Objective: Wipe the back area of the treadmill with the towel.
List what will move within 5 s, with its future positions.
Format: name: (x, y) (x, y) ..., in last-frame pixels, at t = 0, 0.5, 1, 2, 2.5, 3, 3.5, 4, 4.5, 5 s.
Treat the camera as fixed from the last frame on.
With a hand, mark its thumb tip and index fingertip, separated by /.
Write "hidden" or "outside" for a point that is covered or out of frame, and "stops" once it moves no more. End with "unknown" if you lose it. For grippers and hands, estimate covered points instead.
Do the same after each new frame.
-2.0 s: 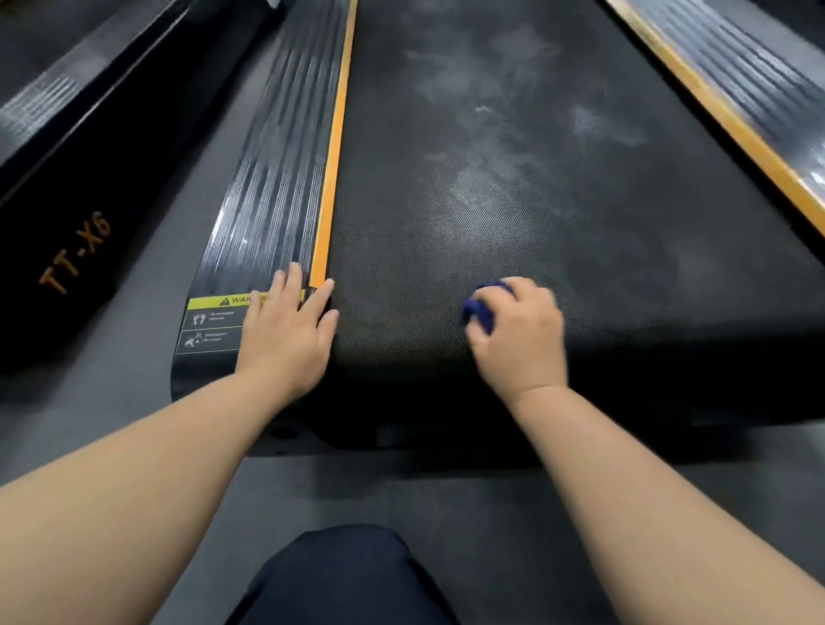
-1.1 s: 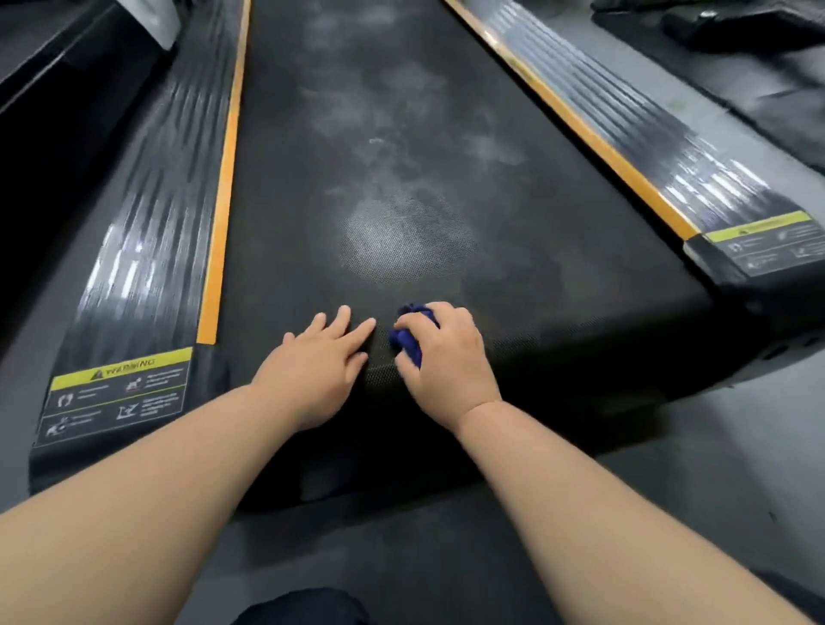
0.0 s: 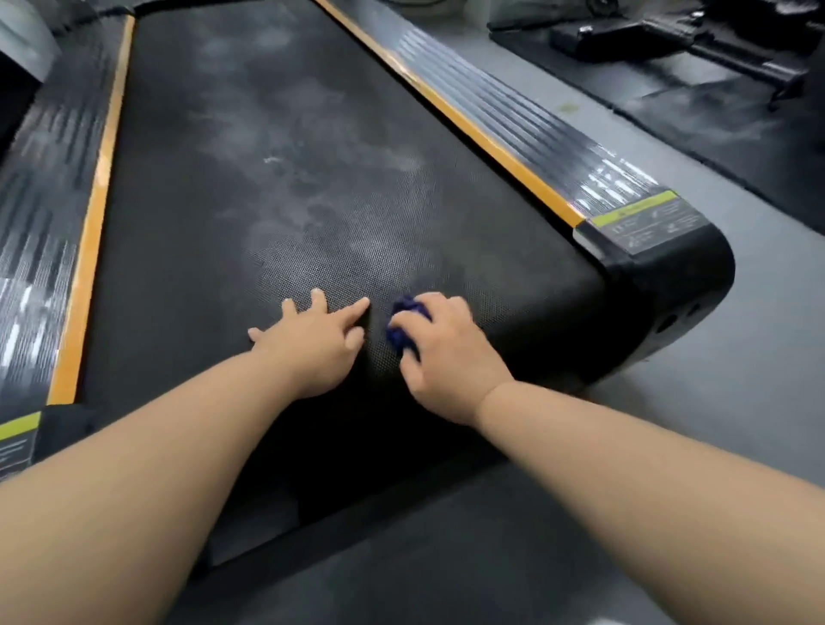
blue towel: (405, 323) (457, 305) (533, 266) (481, 262) (442, 281) (398, 280) (458, 296) (571, 289) (575, 324) (602, 319)
left hand: (359, 325)/(365, 293) (421, 314)/(417, 293) (431, 309)/(423, 287) (446, 277)/(447, 243) (407, 287)/(412, 246) (389, 306)/(379, 267) (388, 312)/(384, 275) (412, 325)/(409, 294) (412, 332)/(427, 297) (411, 331)/(422, 296)
right hand: (414, 348)/(407, 328) (464, 332)/(451, 308) (529, 290)/(525, 262) (484, 271)/(467, 248) (453, 298)/(436, 276) (404, 292)/(385, 278) (472, 325)/(446, 305) (563, 314)/(583, 276) (571, 334)/(572, 309) (597, 328)/(606, 307)

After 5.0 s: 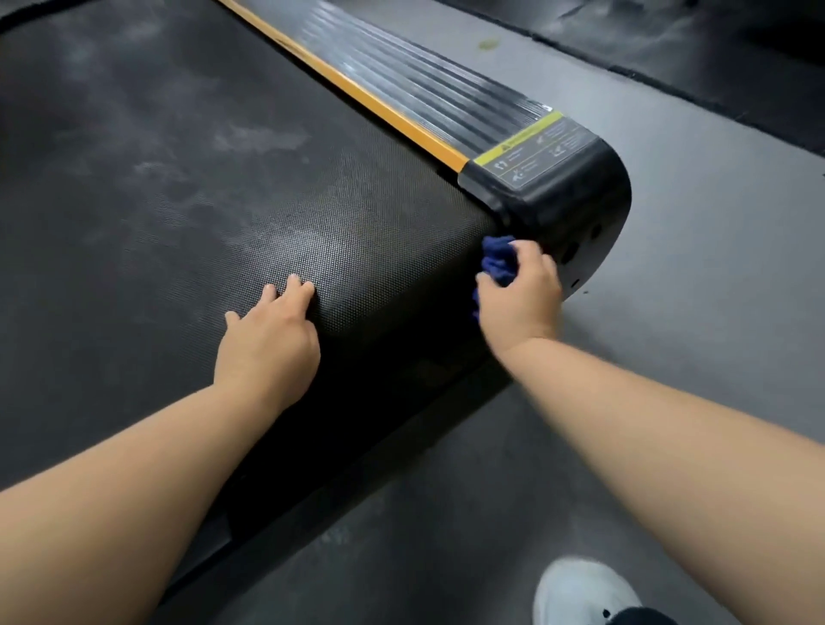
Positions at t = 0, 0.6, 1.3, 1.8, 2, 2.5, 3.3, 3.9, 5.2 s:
blue towel: (498, 264) (460, 316) (434, 349) (481, 308) (442, 349) (439, 310) (496, 261) (488, 283) (434, 329)
left hand: (293, 321)/(306, 281) (298, 323)/(306, 283) (300, 321)/(306, 281) (303, 321)/(305, 279) (300, 319)/(304, 281) (300, 321)/(306, 283) (301, 315)/(312, 270) (321, 336)/(313, 271) (326, 337)/(313, 277)
right hand: (494, 275)/(499, 251) (468, 299)/(466, 295) (447, 332)/(430, 325) (486, 304)/(475, 291) (461, 336)/(454, 325) (448, 314)/(438, 291) (482, 266)/(493, 250) (478, 291)/(493, 262) (423, 359)/(428, 315)

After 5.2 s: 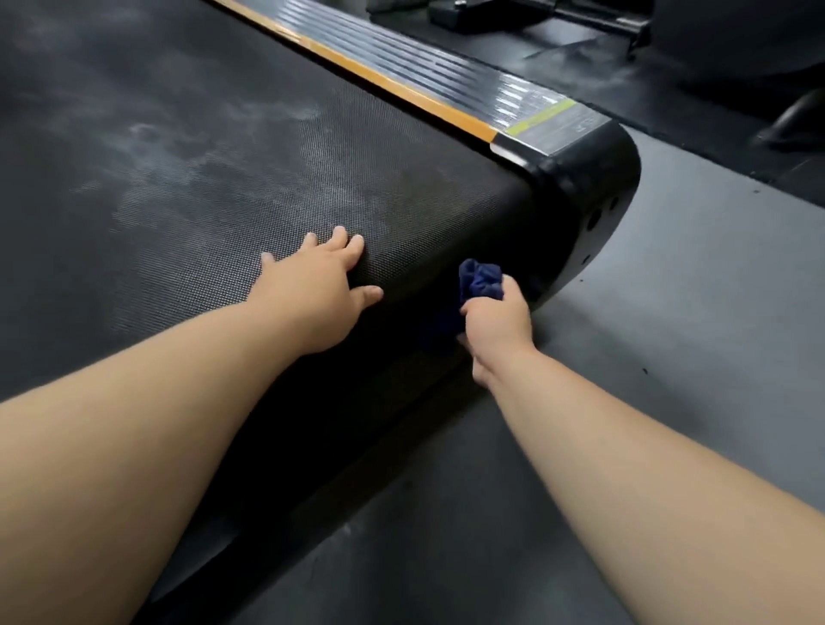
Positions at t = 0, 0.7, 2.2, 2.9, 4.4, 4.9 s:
blue towel: (477, 285) (519, 242) (391, 279) (308, 300) (333, 387) (314, 422)
left hand: (378, 282)/(361, 224) (376, 280)/(364, 223) (249, 343)/(258, 286) (246, 341)/(258, 285) (201, 380)/(219, 318) (300, 434)/(327, 343)
right hand: (467, 315)/(469, 272) (504, 255)/(517, 243) (384, 297)/(398, 268) (307, 317)/(293, 296) (325, 386)/(336, 362) (350, 439)/(303, 413)

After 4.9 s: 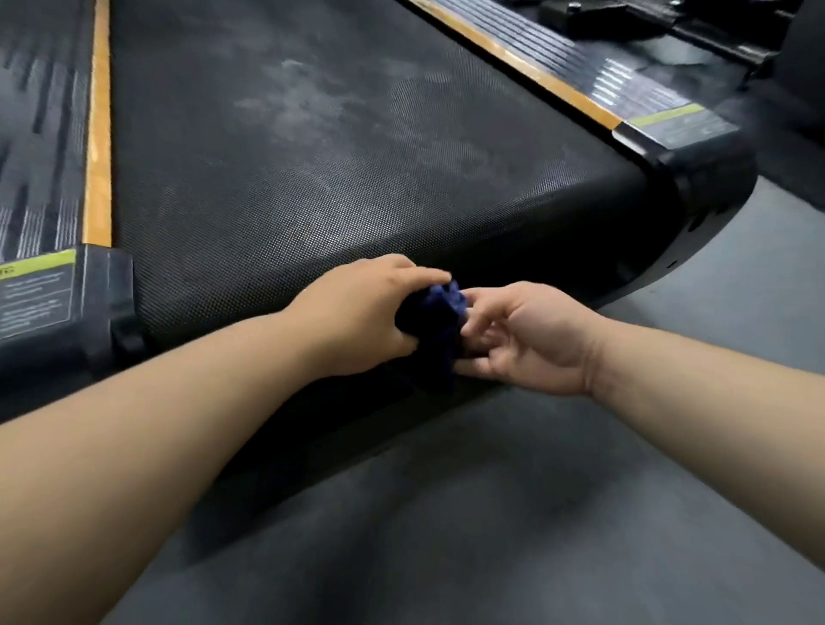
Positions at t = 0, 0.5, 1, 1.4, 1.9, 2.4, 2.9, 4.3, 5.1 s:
blue towel: (436, 322) (416, 247) (390, 264) (319, 297) hidden hidden hidden (249, 313) (314, 285)
left hand: (418, 333)/(456, 262) (401, 316)/(431, 267) (365, 308)/(404, 284) (281, 328)/(327, 297) (409, 330)/(402, 326) (422, 328)/(412, 327) (323, 362)/(312, 364) (233, 331)/(245, 270) (286, 299)/(295, 278)
right hand: (468, 340)/(435, 309) (503, 285)/(502, 209) (490, 303)/(496, 215) (511, 297)/(511, 208) (526, 287)/(523, 214) (506, 289)/(515, 212) (518, 289)/(509, 211) (432, 300)/(406, 220) (371, 241)/(367, 215)

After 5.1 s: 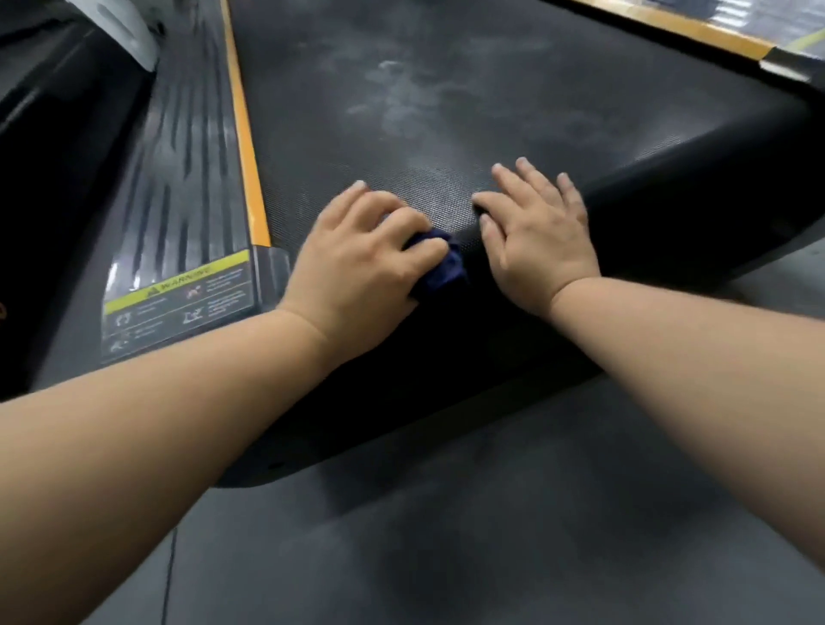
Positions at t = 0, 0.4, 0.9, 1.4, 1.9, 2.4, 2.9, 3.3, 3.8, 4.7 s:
blue towel: (438, 264) (355, 332) (398, 324) (473, 276) (441, 342) (491, 325) (380, 366) (385, 357) (456, 332) (503, 303)
left hand: (416, 278)/(420, 259) (339, 335)/(357, 318) (392, 343)/(397, 337) (473, 313)/(460, 325) (415, 354)/(420, 320) (328, 263)/(336, 233) (305, 258)/(322, 246) (309, 258)/(323, 254) (327, 260)/(331, 256) (401, 230)/(434, 223)
right hand: (485, 220)/(477, 196) (524, 235)/(542, 185) (537, 265)/(597, 231) (527, 294)/(593, 239) (476, 316)/(446, 323) (479, 314)/(500, 301) (361, 362)/(368, 354) (373, 360)/(374, 342) (431, 326)/(451, 312) (484, 304)/(475, 287)

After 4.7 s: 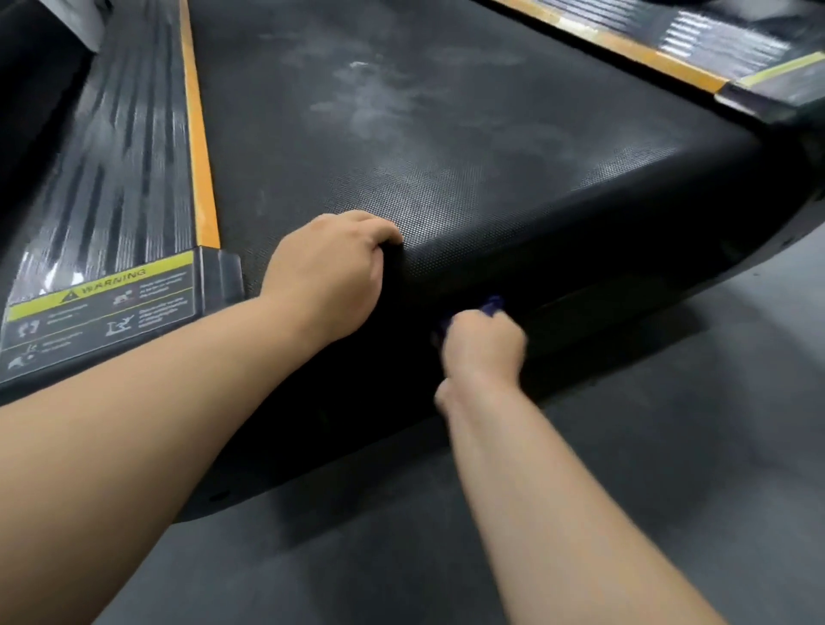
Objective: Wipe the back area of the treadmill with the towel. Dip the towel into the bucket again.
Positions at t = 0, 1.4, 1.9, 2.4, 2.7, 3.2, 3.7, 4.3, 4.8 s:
blue towel: (474, 316) hidden (343, 392) (469, 183) (496, 238) (806, 294) hidden hidden hidden
left hand: (369, 235)/(404, 230) (633, 171)/(643, 151) (362, 228)/(387, 222) (471, 239)/(458, 210) (483, 241)/(484, 229) (755, 199)/(704, 260) unknown
right hand: (455, 317)/(445, 299) (649, 245)/(651, 226) (337, 401)/(329, 373) (498, 222)/(461, 175) (532, 212)/(496, 228) outside/(745, 269) unknown

